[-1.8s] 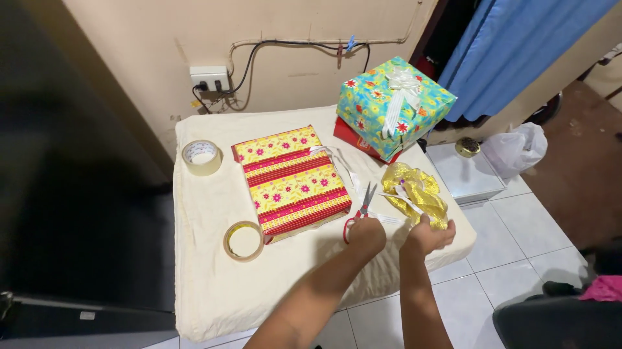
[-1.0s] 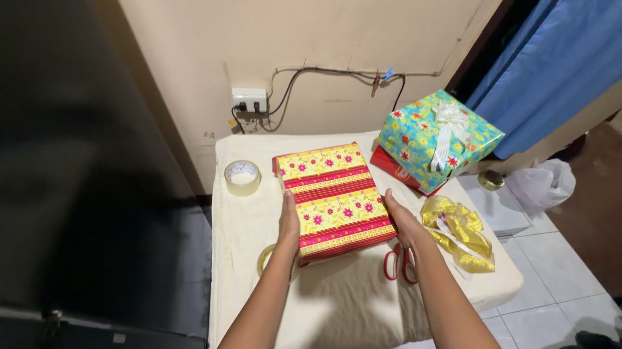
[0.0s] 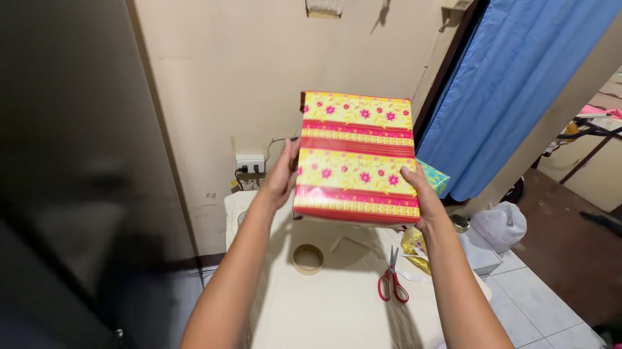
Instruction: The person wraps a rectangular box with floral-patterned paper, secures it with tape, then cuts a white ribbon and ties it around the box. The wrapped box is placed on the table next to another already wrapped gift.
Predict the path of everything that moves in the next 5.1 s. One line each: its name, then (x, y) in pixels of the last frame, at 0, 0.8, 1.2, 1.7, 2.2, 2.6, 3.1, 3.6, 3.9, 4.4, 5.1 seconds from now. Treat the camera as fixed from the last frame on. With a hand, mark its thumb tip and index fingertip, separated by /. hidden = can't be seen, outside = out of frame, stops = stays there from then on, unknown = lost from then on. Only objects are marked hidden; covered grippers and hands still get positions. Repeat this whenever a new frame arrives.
red and yellow floral wrapped box: (356, 158) (358, 134) (365, 146) (376, 136) (382, 131) (382, 125) (375, 126) (373, 128) (373, 129) (377, 131) (355, 130)
left hand: (287, 140)/(305, 138) (305, 128)/(308, 115) (309, 146)/(308, 121) (315, 121)/(319, 104) (369, 81)/(375, 52) (395, 86)/(411, 64) (383, 87)/(404, 67) (372, 72)/(383, 56) (388, 96)/(395, 73) (318, 109)/(318, 92) (305, 108)/(314, 105)
right hand: (404, 169)/(401, 158) (445, 135)/(430, 112) (464, 112)/(448, 83) (433, 135)/(439, 111) (400, 157)/(460, 110) (396, 163)/(457, 120) (391, 164)/(445, 124) (390, 167)/(443, 124) (390, 166)/(445, 123) (432, 132)/(456, 99) (448, 128)/(435, 112)

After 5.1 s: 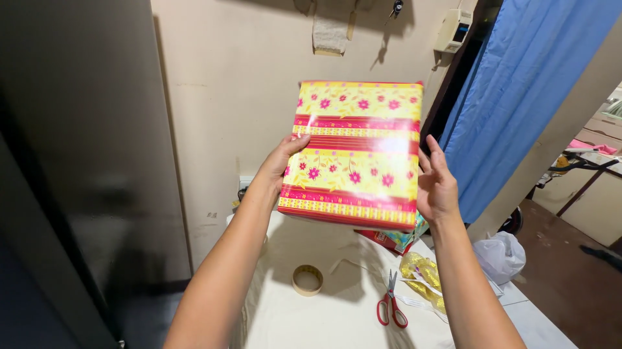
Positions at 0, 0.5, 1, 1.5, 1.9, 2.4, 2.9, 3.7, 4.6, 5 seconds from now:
red and yellow floral wrapped box: (354, 155) (346, 175) (356, 163) (362, 159) (357, 159) (357, 155) (361, 149) (349, 140) (361, 143) (355, 150)
left hand: (309, 134)/(317, 131) (296, 145)/(313, 157) (291, 142)/(307, 169) (289, 99)/(285, 98) (377, 147)/(369, 98) (365, 127)/(362, 84) (303, 123)/(302, 110) (329, 148)/(301, 81) (290, 131)/(277, 111) (309, 149)/(294, 127)
right hand: (437, 153)/(426, 139) (386, 192)/(406, 139) (390, 191)/(405, 150) (395, 181)/(425, 134) (388, 180)/(421, 132) (385, 165)/(416, 128) (408, 152)/(404, 137) (431, 152)/(387, 158) (430, 171)/(422, 158) (432, 159)/(415, 145)

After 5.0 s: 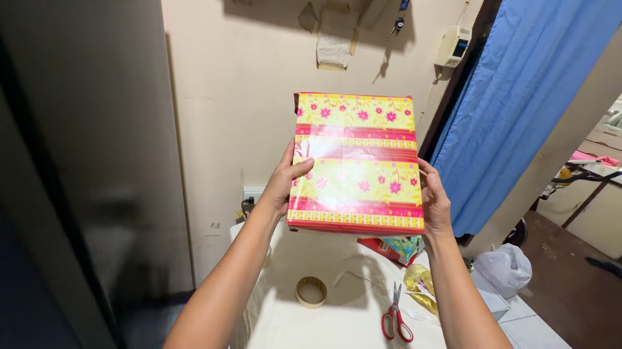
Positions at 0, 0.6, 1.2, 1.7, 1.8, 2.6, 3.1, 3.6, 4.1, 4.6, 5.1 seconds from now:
red and yellow floral wrapped box: (356, 163) (347, 179) (333, 193) (333, 229) (339, 237) (340, 263) (319, 275) stops
tan tape roll with yellow core: (311, 292) (311, 292) (311, 292) (311, 292) (308, 292) (296, 291) (255, 294) stops
left hand: (310, 162)/(296, 140) (301, 178)/(291, 148) (288, 195)/(288, 170) (300, 238)/(285, 230) (308, 246)/(292, 240) (298, 312)/(299, 309) (257, 315)/(258, 309) (295, 305)/(284, 289) (301, 310)/(290, 291) (303, 314)/(291, 297) (334, 291)/(331, 273)
right hand: (431, 173)/(414, 158) (424, 173)/(406, 153) (399, 223)/(389, 205) (381, 269)/(398, 280) (372, 270)/(391, 277) (359, 284)/(361, 285) (334, 295)/(344, 304) (352, 307)/(374, 317) (350, 306)/(363, 294) (332, 318)/(345, 306) (350, 297)/(361, 287)

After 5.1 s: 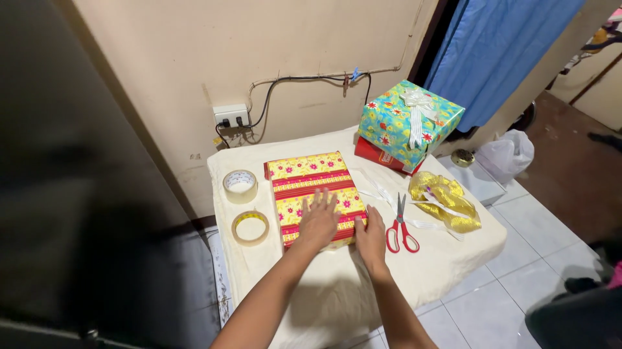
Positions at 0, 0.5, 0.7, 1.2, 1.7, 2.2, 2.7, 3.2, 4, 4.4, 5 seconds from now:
red and yellow floral wrapped box: (315, 199) (316, 200) (314, 202) (315, 203) (319, 207) (316, 207) (318, 206) (322, 205) (333, 190) (328, 195) (322, 194)
left hand: (340, 212)/(334, 192) (341, 186)/(334, 170) (339, 178)/(329, 162) (329, 184)/(321, 170) (331, 198)/(319, 181) (344, 185)/(338, 170) (337, 207)/(326, 189) (305, 208)/(286, 193) (300, 217)/(298, 217) (339, 182)/(334, 170) (331, 156)/(323, 138)
right hand: (358, 215)/(369, 202) (352, 232)/(363, 211) (349, 235)/(359, 213) (346, 233)/(357, 212) (352, 232)/(360, 214) (355, 228)/(357, 212) (357, 228)/(359, 211) (364, 227)/(361, 210) (363, 197)/(349, 191) (349, 207)/(341, 194) (356, 205)/(337, 200)

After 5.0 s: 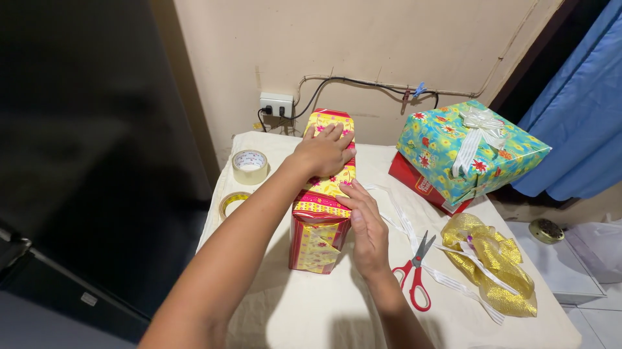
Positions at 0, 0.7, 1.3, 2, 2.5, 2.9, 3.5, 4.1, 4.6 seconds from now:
red and yellow floral wrapped box: (324, 189) (330, 185) (325, 210) (333, 186) (334, 200) (326, 212) (337, 212) stops
left hand: (353, 153)/(350, 132) (303, 148)/(314, 150) (272, 191)/(285, 193) (276, 174)/(279, 168) (254, 179)/(279, 177) (281, 188)/(283, 184) (285, 188)/(277, 175) (423, 260)/(420, 258) (428, 247)/(433, 240)
right hand: (357, 210)/(337, 200) (379, 190)/(361, 174) (347, 210)/(353, 195) (366, 223)/(378, 197) (397, 210)/(388, 204) (385, 212)/(374, 205) (406, 231)/(398, 222) (460, 271)/(458, 263) (461, 255)/(456, 254)

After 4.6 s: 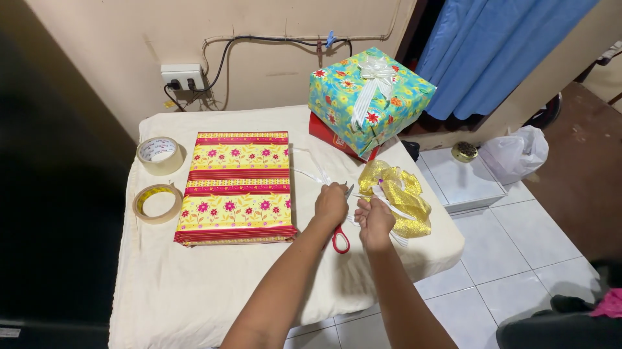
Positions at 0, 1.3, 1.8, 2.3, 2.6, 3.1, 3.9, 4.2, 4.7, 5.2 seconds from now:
white ribbon strip: (325, 180) (353, 72) (261, 163) (261, 162) (264, 162) (260, 162) (242, 159) stops
left hand: (341, 200)/(347, 192) (283, 117)/(287, 122) (208, 160)/(200, 170) (215, 156)/(205, 160) (220, 158)/(209, 160) (210, 160)/(201, 162) (206, 160)/(198, 159) stops
right hand: (374, 200)/(371, 199) (389, 65)/(386, 71) (307, 158)/(307, 162) (313, 166)/(314, 168) (316, 166)/(317, 169) (316, 166)/(316, 169) (239, 171)/(247, 155) (248, 181)/(256, 162) (255, 181)/(265, 165) (284, 160)/(284, 159)

